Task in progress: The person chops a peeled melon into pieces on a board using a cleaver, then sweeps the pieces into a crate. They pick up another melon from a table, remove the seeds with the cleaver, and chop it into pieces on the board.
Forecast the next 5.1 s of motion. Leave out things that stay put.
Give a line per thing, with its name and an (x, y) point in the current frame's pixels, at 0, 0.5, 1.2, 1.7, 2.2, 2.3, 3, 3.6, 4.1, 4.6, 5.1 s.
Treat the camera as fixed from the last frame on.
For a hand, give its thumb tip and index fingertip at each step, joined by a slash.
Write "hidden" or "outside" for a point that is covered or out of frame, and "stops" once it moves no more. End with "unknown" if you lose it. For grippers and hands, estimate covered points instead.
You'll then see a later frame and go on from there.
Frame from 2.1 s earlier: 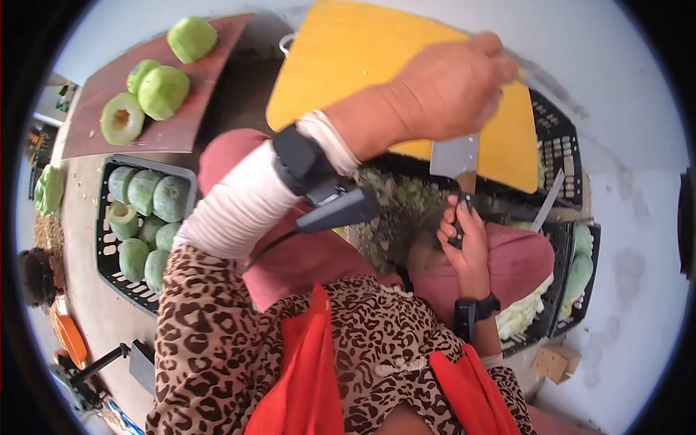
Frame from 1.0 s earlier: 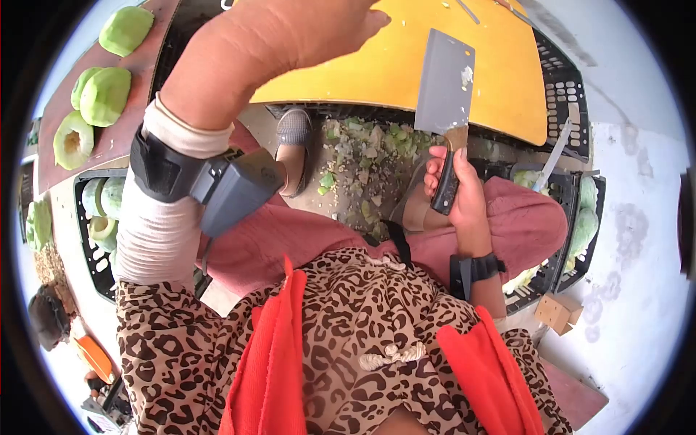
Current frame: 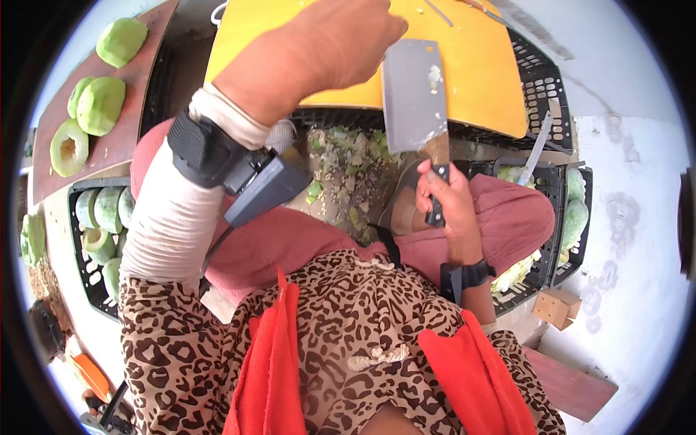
steel cleaver with black handle: (419, 117) (430, 132) (477, 84) (457, 104) (485, 96) (492, 100) (456, 90) (428, 82) (387, 69) (193, 71) (174, 99)
large peeled green melon half: (101, 105) (101, 105) (101, 105) (101, 105) (101, 105) (101, 105) (105, 103) (118, 101) (127, 99) stops
left hand: (375, 52)/(377, 35) (409, 105)/(444, 70) (423, 119)/(436, 95) (418, 55)/(454, 16) (425, 173)/(454, 156) (405, 190)/(425, 175) (98, 87)/(78, 98) (110, 83)/(91, 90) (110, 84)/(107, 91) (99, 95)/(111, 101) (97, 94)/(112, 97)
right hand: (428, 174)/(422, 170) (431, 192)/(431, 185) (476, 156)/(477, 146) (457, 180)/(459, 165) (476, 160)/(477, 149) (482, 155)/(483, 147) (456, 149)/(457, 140) (435, 143)/(436, 136) (408, 147)/(408, 133) (247, 103)/(254, 94) (198, 117)/(212, 113)

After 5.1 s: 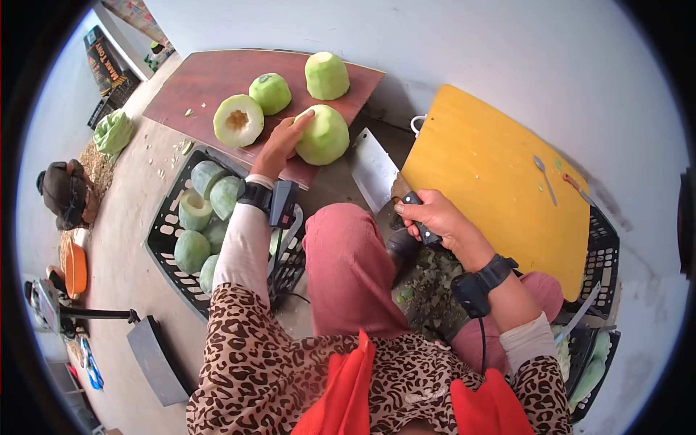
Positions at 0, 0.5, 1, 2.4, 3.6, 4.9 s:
steel cleaver with black handle: (383, 179) (367, 164) (321, 155) (556, 203) (558, 237) (545, 228)
large peeled green melon half: (321, 135) (308, 124) (306, 97) (451, 123) (537, 197) (520, 190)
left hand: (311, 112)/(308, 121) (275, 107)/(292, 117) (275, 112)/(287, 121) (433, 124)/(437, 112) (518, 174)/(537, 162) (519, 178)/(518, 162)
right hand: (397, 207)/(403, 209) (396, 203)/(396, 200) (356, 192)/(371, 186) (550, 251)/(550, 252) (544, 262)/(545, 263) (534, 260)/(536, 258)

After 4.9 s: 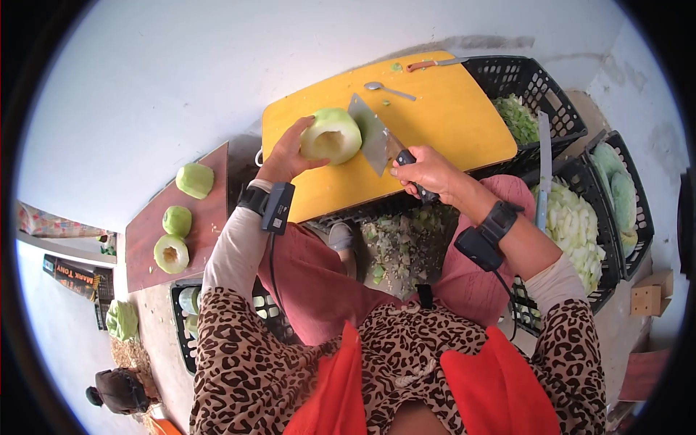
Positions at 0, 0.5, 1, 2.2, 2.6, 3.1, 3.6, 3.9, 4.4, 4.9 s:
steel cleaver with black handle: (377, 139) (392, 134) (378, 141) (345, 126) (353, 127) (356, 128) (359, 131) (363, 133) (363, 134) (372, 144)
large peeled green melon half: (332, 137) (349, 121) (343, 157) (354, 138) stops
left hand: (321, 131)/(320, 117) (337, 124)/(325, 108) (340, 172)/(326, 137) (306, 91)/(306, 95) (327, 70)/(325, 82) (325, 78)/(329, 83) (332, 86)/(336, 93) (334, 89)/(335, 96) (337, 96)/(336, 105) (347, 99)/(348, 110)
right hand: (393, 171)/(399, 167) (405, 169)/(413, 166) (401, 181)/(414, 174) (385, 177)/(396, 161) (380, 177)/(392, 163) (378, 170)/(389, 154) (373, 169)/(389, 159) (375, 173)/(392, 163) (379, 172)/(393, 163) (391, 182)/(405, 175)

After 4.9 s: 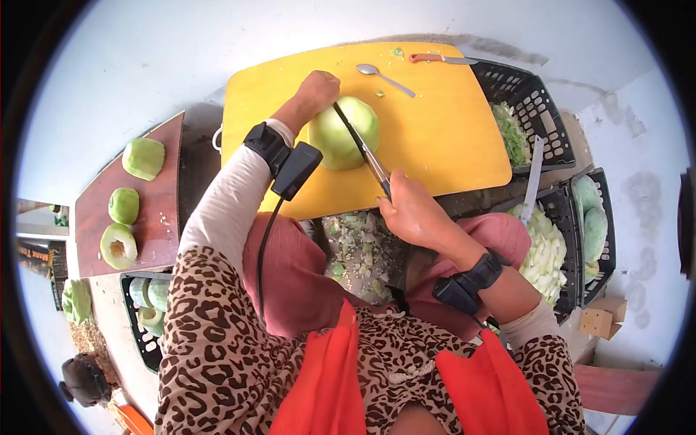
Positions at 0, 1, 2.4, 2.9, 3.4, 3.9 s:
steel cleaver with black handle: (361, 145) (407, 139) (403, 139) (393, 138) (394, 138) (384, 132)
large peeled green melon half: (344, 133) (350, 134) (356, 152) (356, 147) stops
left hand: (337, 82)/(334, 94) (330, 158)/(323, 101) (348, 191)/(311, 130) (363, 186)/(315, 131) (368, 181)/(326, 122) (372, 178)/(328, 127)
right hand: (381, 200)/(397, 194) (409, 194)/(426, 188) (410, 197)/(423, 192) (403, 198)/(418, 192) (404, 201)/(414, 195) (408, 216)/(424, 169)

